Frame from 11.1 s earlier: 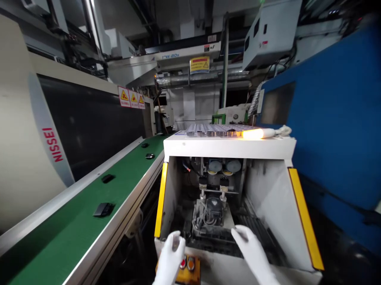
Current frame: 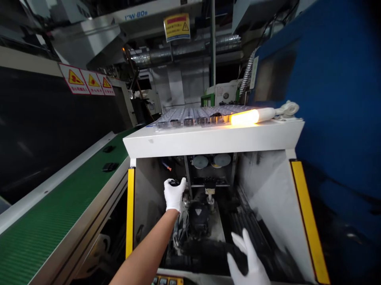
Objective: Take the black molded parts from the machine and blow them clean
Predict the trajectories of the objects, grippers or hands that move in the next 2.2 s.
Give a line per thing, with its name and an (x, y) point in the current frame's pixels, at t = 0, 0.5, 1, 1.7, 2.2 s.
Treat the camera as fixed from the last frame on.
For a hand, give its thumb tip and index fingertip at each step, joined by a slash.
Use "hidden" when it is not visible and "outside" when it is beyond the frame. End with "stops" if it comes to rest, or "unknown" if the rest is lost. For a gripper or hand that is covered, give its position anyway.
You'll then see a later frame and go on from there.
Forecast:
black molded part: (174, 183) (181, 180) (182, 179) (183, 183) (183, 184)
left hand: (183, 179)/(173, 181) (188, 177)/(180, 178) (189, 178)/(182, 178) (178, 183)/(180, 179) (180, 183)/(180, 181)

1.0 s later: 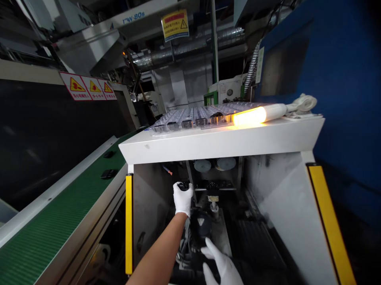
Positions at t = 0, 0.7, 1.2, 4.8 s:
left hand: (190, 184)/(183, 184) (178, 190)/(181, 186) (180, 190)/(181, 188) outside

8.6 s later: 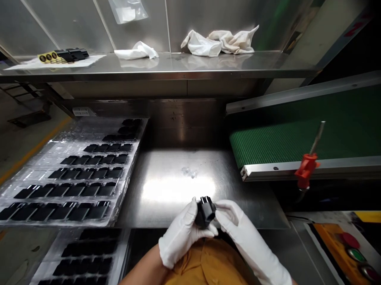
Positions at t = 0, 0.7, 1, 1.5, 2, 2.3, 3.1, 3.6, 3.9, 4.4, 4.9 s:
black molded part: (199, 218) (180, 195) (177, 192) (175, 188) (174, 191) (172, 194) (180, 217) (169, 205) (172, 212) (181, 205) (182, 202)
black molded part: (207, 209) (192, 142) (192, 142) (188, 138) (182, 148) (193, 170) (199, 193) (200, 192) (197, 190) (192, 197) (193, 201)
left hand: (195, 199)/(214, 208) (184, 183)/(182, 186) (180, 179)/(180, 184) (179, 178)/(181, 184) unknown
right hand: (216, 212)/(212, 204) (215, 172)/(218, 164) (198, 148)/(202, 140) (188, 142)/(190, 141) (182, 161)/(184, 158) (191, 182)/(192, 174) (196, 203)/(196, 190) (201, 203)/(200, 195) (211, 193)/(197, 198) (207, 198)/(195, 202) (209, 202)/(197, 205)

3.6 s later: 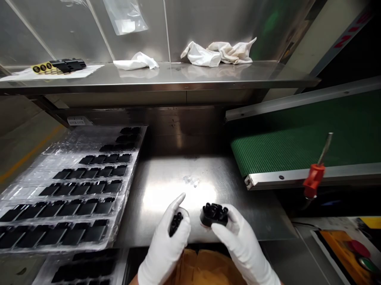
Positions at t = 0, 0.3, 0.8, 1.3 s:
black molded part: (176, 224) (179, 233) (188, 224) (188, 221)
black molded part: (214, 215) (211, 213) (206, 222) (206, 225)
left hand: (183, 217)/(184, 197) (166, 200)/(192, 199) (178, 206)/(189, 200) (202, 229)/(196, 209)
right hand: (212, 223)/(209, 212) (221, 211)/(206, 217) (217, 216)/(204, 220) (219, 220)/(206, 223)

